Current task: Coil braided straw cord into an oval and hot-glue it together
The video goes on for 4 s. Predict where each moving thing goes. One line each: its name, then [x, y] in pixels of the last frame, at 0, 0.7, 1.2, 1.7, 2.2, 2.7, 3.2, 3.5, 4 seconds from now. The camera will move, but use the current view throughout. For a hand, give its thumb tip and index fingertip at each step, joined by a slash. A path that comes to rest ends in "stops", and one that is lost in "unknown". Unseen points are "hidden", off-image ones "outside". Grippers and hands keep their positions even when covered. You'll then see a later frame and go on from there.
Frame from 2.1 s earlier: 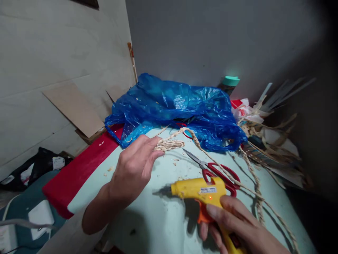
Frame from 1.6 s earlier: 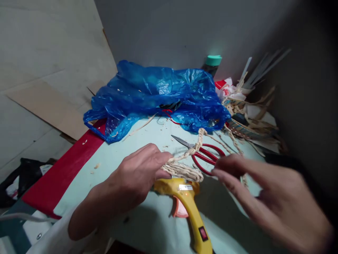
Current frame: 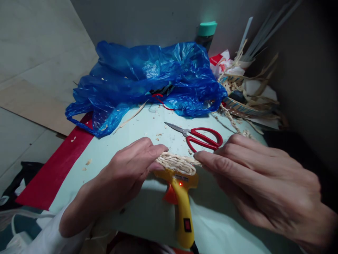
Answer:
coiled braided straw cord: [176, 164] [172, 155] [167, 148] [157, 138] [148, 135] [150, 137] [152, 140] [150, 142] [157, 148]
left hand: [159, 162]/[165, 163] [153, 152]/[164, 147] [149, 147]/[159, 139] [145, 145]/[149, 140] [142, 145]/[144, 139] [147, 145]/[150, 142] [155, 149]/[156, 151] [152, 148]/[153, 151] [156, 156]/[158, 159]
right hand: [213, 171]/[199, 159] [214, 164]/[201, 157] [205, 164]/[193, 163] [189, 157]/[175, 134] [174, 148]/[163, 124] [172, 143]/[161, 119] [171, 147]/[160, 120] [167, 149]/[157, 122] [167, 140]/[153, 128]

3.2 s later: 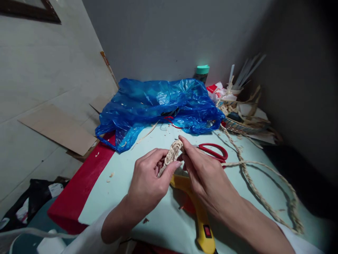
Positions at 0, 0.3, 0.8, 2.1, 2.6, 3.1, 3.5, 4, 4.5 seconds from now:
coiled braided straw cord: [172, 153] [171, 154] [178, 159] [177, 173] [181, 175] [180, 174] [178, 172] stops
left hand: [175, 161]/[175, 162] [172, 160]/[172, 162] [176, 166]/[178, 168] [172, 157]/[175, 157] [174, 160]/[175, 162] [173, 161]/[173, 161] [170, 156]/[169, 157] stops
right hand: [188, 158]/[178, 138] [186, 159]/[176, 139] [186, 152]/[174, 143] [188, 158]/[178, 154] [185, 160]/[184, 168] [185, 164]/[184, 174] [186, 165]/[175, 167] [183, 161]/[183, 161] [189, 168]/[180, 168]

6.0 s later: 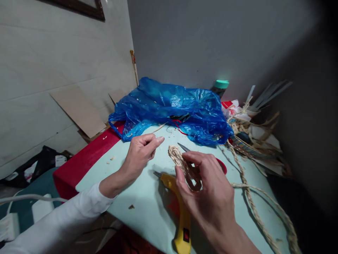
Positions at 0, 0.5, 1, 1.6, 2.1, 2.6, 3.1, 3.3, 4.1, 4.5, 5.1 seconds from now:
coiled braided straw cord: [182, 164] [179, 163] [177, 163] [181, 160] [176, 155] [181, 163] [183, 164] [181, 171] [180, 178] [177, 166] [173, 157]
left hand: [164, 139]/[154, 154] [168, 144]/[169, 136] [170, 147]/[168, 148] [168, 145]/[168, 140] [181, 156]/[187, 152] [179, 169]/[190, 162] [183, 171]/[190, 168] [187, 166]/[189, 152] [186, 166]/[185, 162] [179, 154]/[182, 151] [175, 145]/[183, 143]
right hand: [182, 167]/[183, 161] [180, 165]/[182, 160] [177, 166]/[177, 161] [180, 164]/[183, 157] [179, 166]/[187, 158] [177, 167]/[179, 155] [179, 164]/[180, 161] [193, 154]/[190, 139] [186, 158]/[187, 167] [226, 143]/[213, 135] [177, 160]/[175, 163]

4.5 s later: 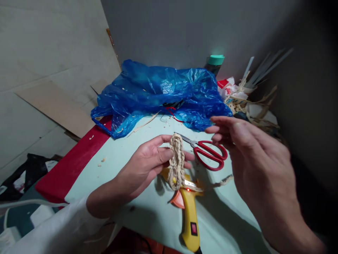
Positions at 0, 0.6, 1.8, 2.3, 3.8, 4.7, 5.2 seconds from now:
coiled braided straw cord: [176, 162] [171, 153] [195, 142] [183, 151] [176, 159] [186, 151] [187, 147]
left hand: [177, 148]/[181, 143] [171, 138]/[180, 134] [153, 133]/[153, 130] [162, 139]/[162, 154] [156, 136]/[153, 151] [173, 154]/[163, 170] [169, 154]/[172, 158]
right hand: [233, 128]/[215, 121] [176, 155]/[174, 159] [195, 140]/[196, 150] [186, 150]/[186, 160] [181, 160]/[181, 169] [185, 155]/[184, 153] [186, 145]/[189, 154]

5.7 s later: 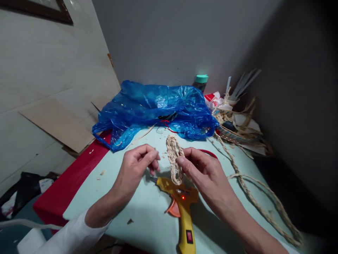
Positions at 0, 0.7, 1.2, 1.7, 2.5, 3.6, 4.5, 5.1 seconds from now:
coiled braided straw cord: [175, 159] [172, 161] [172, 148] [171, 123] [174, 131] [171, 139] [167, 138] [171, 136]
left hand: [158, 150]/[159, 163] [157, 150]/[151, 170] [155, 147]/[156, 152] [178, 129]/[171, 125] [177, 136]/[173, 135] [172, 133]/[170, 127] [167, 130]/[167, 126] [149, 121]/[145, 117]
right hand: [177, 156]/[179, 167] [174, 159]/[176, 170] [172, 143]/[176, 156] [172, 122]/[173, 127] [174, 122]/[175, 130] [173, 132]/[172, 138] [165, 138]/[167, 151] [166, 134]/[169, 141]

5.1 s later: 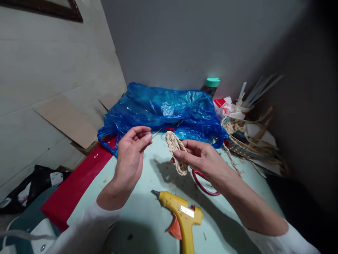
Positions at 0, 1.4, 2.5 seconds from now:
coiled braided straw cord: [177, 152] [181, 161] [160, 141]
left hand: [154, 134]/[149, 129] [180, 153]/[180, 156] [158, 138]/[155, 130]
right hand: [172, 152]/[174, 156] [187, 145]/[186, 149] [184, 204]/[186, 217]

